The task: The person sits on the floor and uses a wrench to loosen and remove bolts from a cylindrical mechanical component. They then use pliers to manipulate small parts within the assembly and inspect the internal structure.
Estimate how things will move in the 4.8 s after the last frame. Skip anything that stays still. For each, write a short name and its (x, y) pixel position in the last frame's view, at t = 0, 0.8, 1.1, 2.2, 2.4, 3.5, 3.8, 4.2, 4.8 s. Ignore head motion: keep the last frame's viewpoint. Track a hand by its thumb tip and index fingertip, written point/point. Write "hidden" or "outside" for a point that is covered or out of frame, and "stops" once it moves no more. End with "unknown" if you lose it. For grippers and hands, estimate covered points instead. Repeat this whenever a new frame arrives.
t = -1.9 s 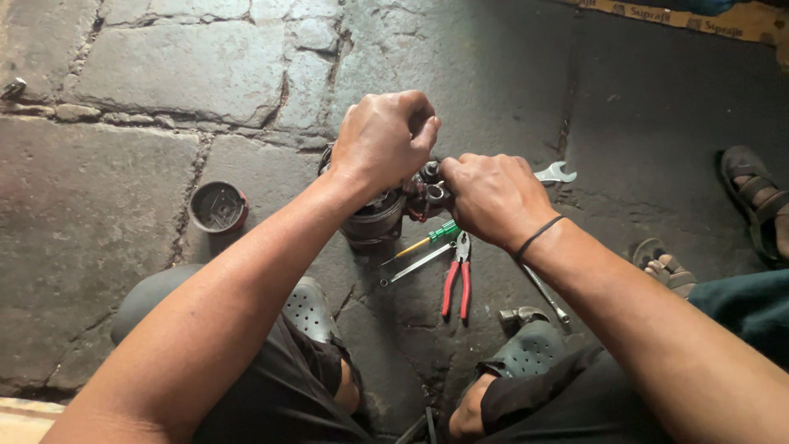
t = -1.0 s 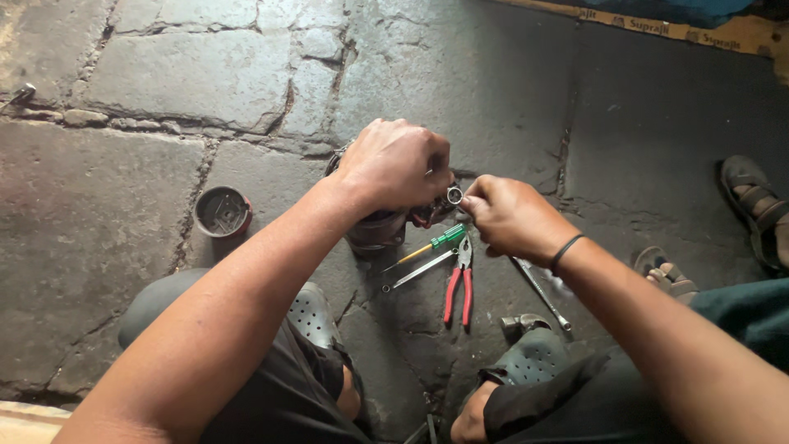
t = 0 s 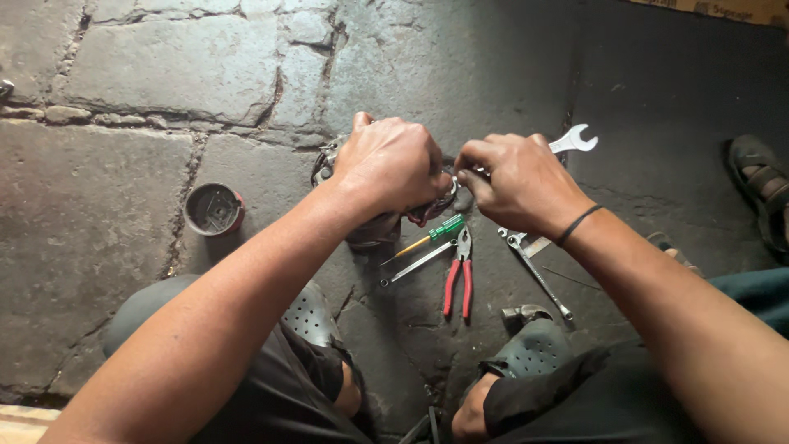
large silver combination wrench: (542, 152) (523, 195) (521, 193) (783, 264) (644, 429) outside outside outside (454, 213)
left hand: (444, 186)/(423, 180) (440, 180)/(426, 182) (452, 166)/(430, 171) (317, 64)/(307, 66) (293, 53)/(283, 56) (257, 38)/(249, 39) (306, 44)/(302, 47) (322, 69)/(317, 71) (280, 226)/(273, 209)
right hand: (462, 176)/(465, 170) (441, 195)/(456, 179) (447, 190)/(463, 175) (604, 186)/(583, 149) (566, 184)/(556, 151) (564, 195)/(572, 169) (550, 208)/(555, 174) (774, 307)/(749, 194) (410, 220)/(420, 192)

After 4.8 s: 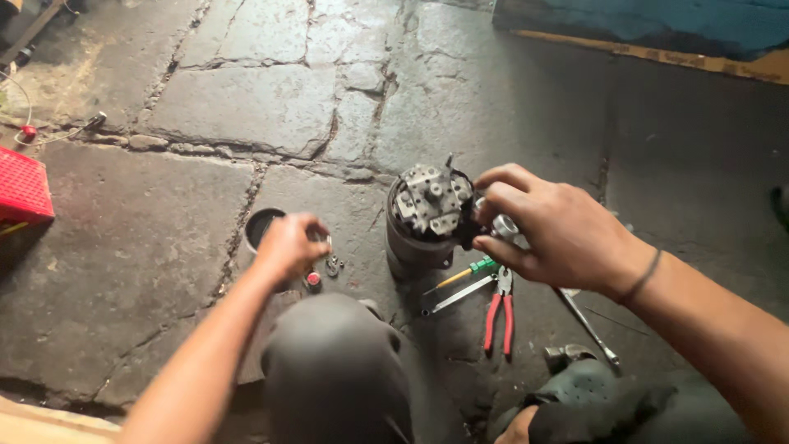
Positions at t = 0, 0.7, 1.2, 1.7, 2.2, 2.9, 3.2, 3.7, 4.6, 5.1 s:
large silver combination wrench: (524, 244) (556, 188) (524, 199) (549, 250) (545, 260) (542, 260) (548, 263) (538, 259) (538, 256) (539, 251)
cylindrical starter motor: (429, 220) (429, 220) (429, 220) (409, 210) (410, 211) (411, 205) (411, 205) (403, 204) stops
left hand: (330, 248)/(324, 232) (320, 254)/(311, 244) (436, 148)/(415, 143) (478, 232)/(477, 202) (493, 222)/(480, 200) (498, 225)/(483, 207) (498, 228)/(482, 203) (489, 221)/(474, 200) (480, 215)/(476, 195) (486, 221)/(477, 203)
right hand: (480, 248)/(490, 223) (524, 199)/(531, 185) (511, 218)/(511, 196) (495, 214)/(495, 225) (496, 214)/(493, 225) (501, 206)/(504, 221) (501, 208)/(500, 221) (491, 204)/(491, 215) (495, 203)/(490, 210) (497, 203)/(489, 207)

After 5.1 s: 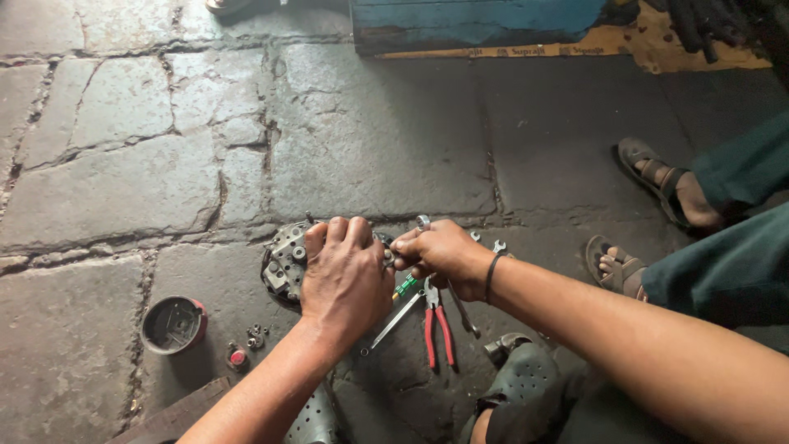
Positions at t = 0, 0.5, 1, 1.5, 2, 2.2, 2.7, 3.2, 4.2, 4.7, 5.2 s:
large silver combination wrench: (450, 281) (451, 291) (456, 282) (428, 272) (448, 274) (451, 273) (456, 290) (454, 284) (437, 265) (445, 265) (450, 268)
left hand: (389, 273)/(376, 257) (397, 273)/(378, 262) (399, 282)/(384, 269) (409, 302)/(391, 279) (386, 276)/(371, 266) (381, 268)/(367, 265) (394, 270)/(373, 261) (396, 270)/(373, 256) (391, 271)/(375, 257) (394, 275)/(380, 250) (380, 286)/(369, 245)
right hand: (399, 245)/(393, 251) (401, 250)/(393, 256) (398, 254)/(402, 261) (403, 294)/(412, 299) (396, 257)/(404, 269) (396, 249)/(400, 262) (399, 245)/(396, 257) (395, 245)/(400, 257) (391, 249)/(395, 263) (392, 248)/(393, 257) (395, 251)/(392, 250)

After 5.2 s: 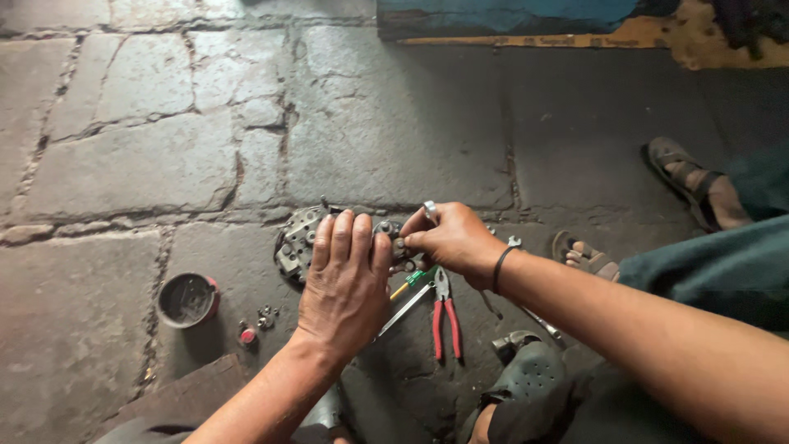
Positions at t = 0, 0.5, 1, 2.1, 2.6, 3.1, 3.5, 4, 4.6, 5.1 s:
large silver combination wrench: (461, 259) (462, 265) (459, 269) (463, 268) (460, 267) (433, 267) (511, 214) (441, 266) (450, 257) (435, 290)
cylindrical starter motor: (323, 253) (325, 254) (325, 254) (328, 252) (324, 254) (326, 250) (349, 265) (335, 252) (341, 256) (329, 266)
left hand: (390, 274)/(381, 232) (380, 263)/(374, 236) (386, 262)/(377, 238) (390, 256)/(378, 234) (390, 264)/(380, 236) (388, 293)/(397, 278) (368, 238)/(330, 196) (395, 259)/(309, 198) (390, 268)/(314, 198) (390, 271)/(301, 228)
right hand: (406, 239)/(403, 238) (409, 242)/(407, 240) (409, 240)/(405, 239) (411, 237)/(406, 236) (408, 241)/(403, 239) (426, 289)/(425, 283) (451, 183)/(455, 204) (436, 272)/(432, 272) (445, 266)/(441, 259) (417, 302)/(423, 273)

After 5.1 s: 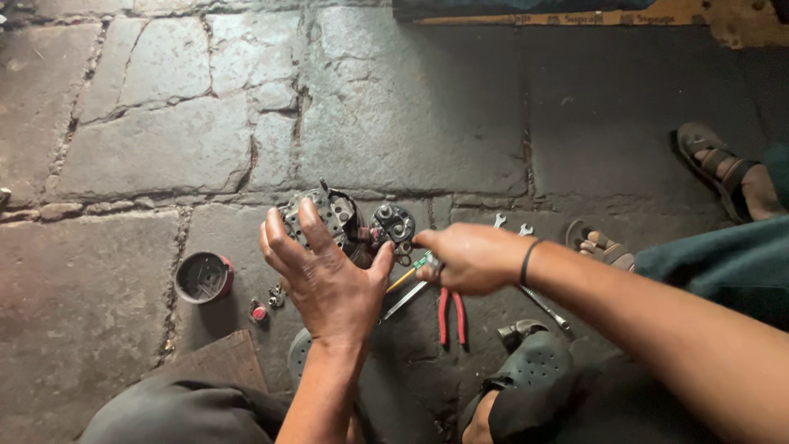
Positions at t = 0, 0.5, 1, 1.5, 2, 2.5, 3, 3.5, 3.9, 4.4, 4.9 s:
large silver combination wrench: (436, 266) (424, 280) (425, 280) (465, 246) (487, 270) (480, 211) (482, 226) (484, 205) (416, 178) (414, 150) (425, 214)
small dark insulating sheet: hidden hidden hidden hidden (309, 205) (311, 205) (307, 218) (273, 201) (256, 175) (295, 197) (311, 197)
small dark insulating sheet: (345, 201) (345, 201) (345, 201) (345, 201) (345, 201) (345, 201) (345, 201) (345, 201) (342, 190) (344, 167) (309, 190)
left hand: (391, 245)/(303, 199) (388, 253)/(309, 193) (387, 253)/(311, 200) (320, 209)/(274, 164) (314, 183)/(310, 183) (315, 201)/(303, 216) (305, 216)/(290, 238) (257, 194)/(251, 205) (245, 161)/(228, 155) (288, 177)/(289, 160) (317, 166)/(307, 150)
right hand: (418, 277)/(426, 250) (403, 301)/(411, 272) (408, 295)/(419, 274) (447, 262)/(459, 254) (479, 286)/(483, 276) (459, 220)/(470, 211) (466, 239)/(477, 231) (460, 216)/(481, 212) (375, 187)/(393, 189) (386, 150)/(395, 149) (370, 172)/(369, 178)

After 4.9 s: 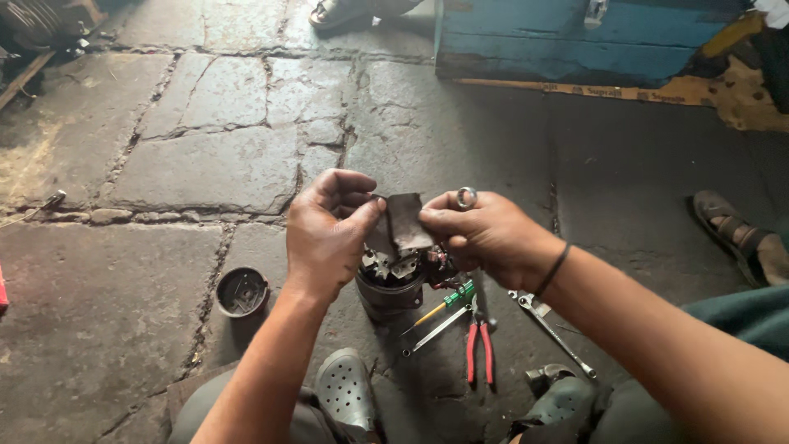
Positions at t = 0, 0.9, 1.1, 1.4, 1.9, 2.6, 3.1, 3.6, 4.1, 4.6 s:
large silver combination wrench: (475, 253) (539, 212) (560, 224) (582, 237) (571, 218) (494, 283) (499, 316) (481, 325) stops
cylindrical starter motor: (394, 274) (394, 274) (394, 274) (394, 274) (394, 274) (385, 237) (385, 235) (394, 239) (393, 242) (385, 238)
small dark insulating sheet: (380, 228) (208, 262) (221, 344) (229, 386) (233, 288) (238, 275) (238, 275) (238, 275) (238, 275) hidden
small dark insulating sheet: (408, 222) (204, 269) (222, 347) (230, 388) (233, 290) (241, 276) (241, 276) (241, 276) (241, 276) hidden
left hand: (381, 202)/(372, 187) (204, 242)/(198, 237) (213, 328)/(205, 325) (219, 381)/(212, 384) (203, 269)/(196, 272) (401, 263)/(375, 169) (397, 259)/(367, 166) (396, 272)/(366, 179) (403, 210)/(363, 166) (369, 156)/(355, 163)
right hand: (428, 211)/(424, 216) (523, 150)/(508, 146) (534, 156)/(520, 166) (556, 154)/(544, 179) (547, 169)/(536, 194) (476, 291)/(485, 285) (485, 329)/(497, 314) (465, 217)/(466, 203) (433, 269)/(444, 205) (418, 236)/(431, 182)

